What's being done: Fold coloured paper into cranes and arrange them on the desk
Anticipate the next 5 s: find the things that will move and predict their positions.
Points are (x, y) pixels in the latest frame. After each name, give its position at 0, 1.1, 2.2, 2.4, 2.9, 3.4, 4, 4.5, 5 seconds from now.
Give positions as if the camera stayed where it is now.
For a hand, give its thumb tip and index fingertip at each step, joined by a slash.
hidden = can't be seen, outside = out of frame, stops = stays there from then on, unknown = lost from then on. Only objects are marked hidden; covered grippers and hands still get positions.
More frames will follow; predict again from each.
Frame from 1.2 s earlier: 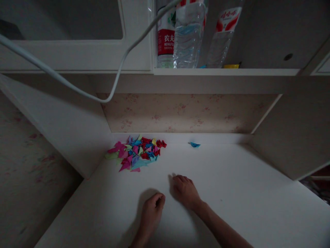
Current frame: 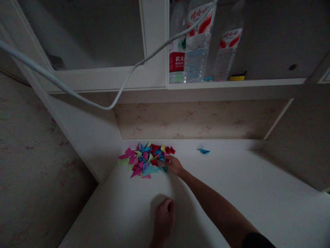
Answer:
blue paper crane: (162, 158) (197, 207) (198, 208) (199, 209) (198, 208) stops
left hand: (173, 201)/(176, 210) (192, 207)/(194, 211) stops
right hand: (166, 163)/(163, 160) (205, 203)/(201, 203) (205, 203)/(200, 203) (205, 203)/(200, 203) (204, 203)/(200, 203) (205, 203)/(200, 202) (204, 202)/(200, 200) stops

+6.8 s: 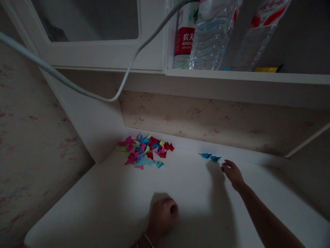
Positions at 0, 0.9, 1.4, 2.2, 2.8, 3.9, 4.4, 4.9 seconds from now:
pale turquoise paper crane: (159, 164) (159, 164) (159, 164) (170, 185) (179, 205) stops
left hand: (174, 206)/(177, 212) (175, 210)/(178, 215) (154, 166)/(158, 161) (166, 185)/(166, 181) (173, 201)/(174, 198) (173, 205)/(174, 210) stops

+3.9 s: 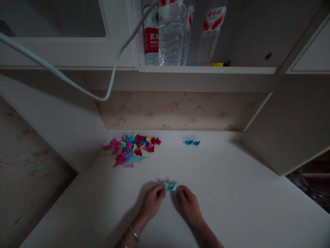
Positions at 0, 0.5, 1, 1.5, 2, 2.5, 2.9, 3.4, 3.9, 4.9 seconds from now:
pale turquoise paper crane: (171, 187) (171, 186) (171, 187) (171, 188) (171, 188) (171, 188) (170, 189) (170, 190) (174, 169) (190, 148)
left hand: (165, 189)/(167, 194) (166, 189)/(167, 195) (165, 190)/(167, 194) (165, 190)/(166, 196) (165, 190)/(166, 196) (165, 190)/(167, 193) (166, 190)/(167, 193) (166, 189)/(166, 193) (170, 169)/(170, 172) (187, 148)/(189, 150)
right hand: (179, 188)/(176, 194) (178, 188)/(176, 193) (178, 188)/(176, 194) (178, 189)/(175, 193) (178, 189)/(175, 194) (178, 189)/(175, 194) (178, 189)/(175, 194) (177, 190)/(174, 195) (192, 187)/(188, 181) (190, 184)/(186, 176)

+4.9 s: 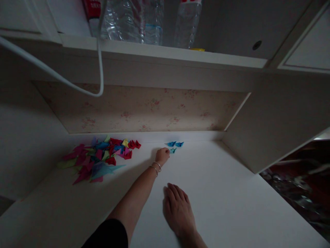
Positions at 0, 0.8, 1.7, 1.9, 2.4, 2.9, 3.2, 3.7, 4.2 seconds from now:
light blue folded paper triangle: (105, 170) (105, 170) (102, 170) (102, 168) (96, 170) (135, 184) (149, 190) (141, 203) (141, 202)
left hand: (169, 151)/(170, 154) (169, 155)/(169, 152) (110, 176)/(110, 172) (108, 177)/(113, 173) (104, 175)/(108, 168) (137, 222)/(143, 217) (143, 224)/(142, 224) (134, 215)/(136, 225) (133, 214)/(134, 223)
right hand: (168, 198)/(164, 188) (168, 196)/(165, 186) (167, 201)/(165, 191) (168, 201)/(165, 191) (167, 201)/(165, 192) (149, 204)/(145, 201) (142, 207)/(140, 211) (140, 215)/(138, 230) (141, 215)/(139, 226)

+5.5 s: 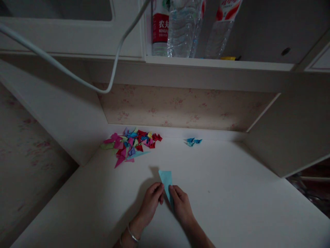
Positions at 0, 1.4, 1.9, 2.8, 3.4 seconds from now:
light blue folded paper triangle: (167, 180) (175, 173) (191, 157) (194, 155) (194, 155)
left hand: (164, 185)/(164, 193) (164, 184)/(166, 190) (171, 188)/(170, 196) stops
right hand: (171, 186)/(167, 194) (178, 177)/(175, 183) (195, 158)/(196, 161) (199, 154)/(198, 153) (195, 162)/(195, 157)

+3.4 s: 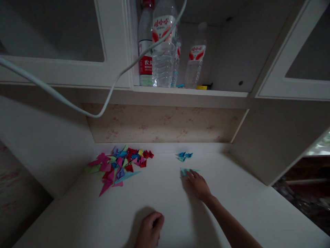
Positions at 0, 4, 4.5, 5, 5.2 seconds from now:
lavender paper crane: (120, 174) hidden hidden (164, 214) (166, 215)

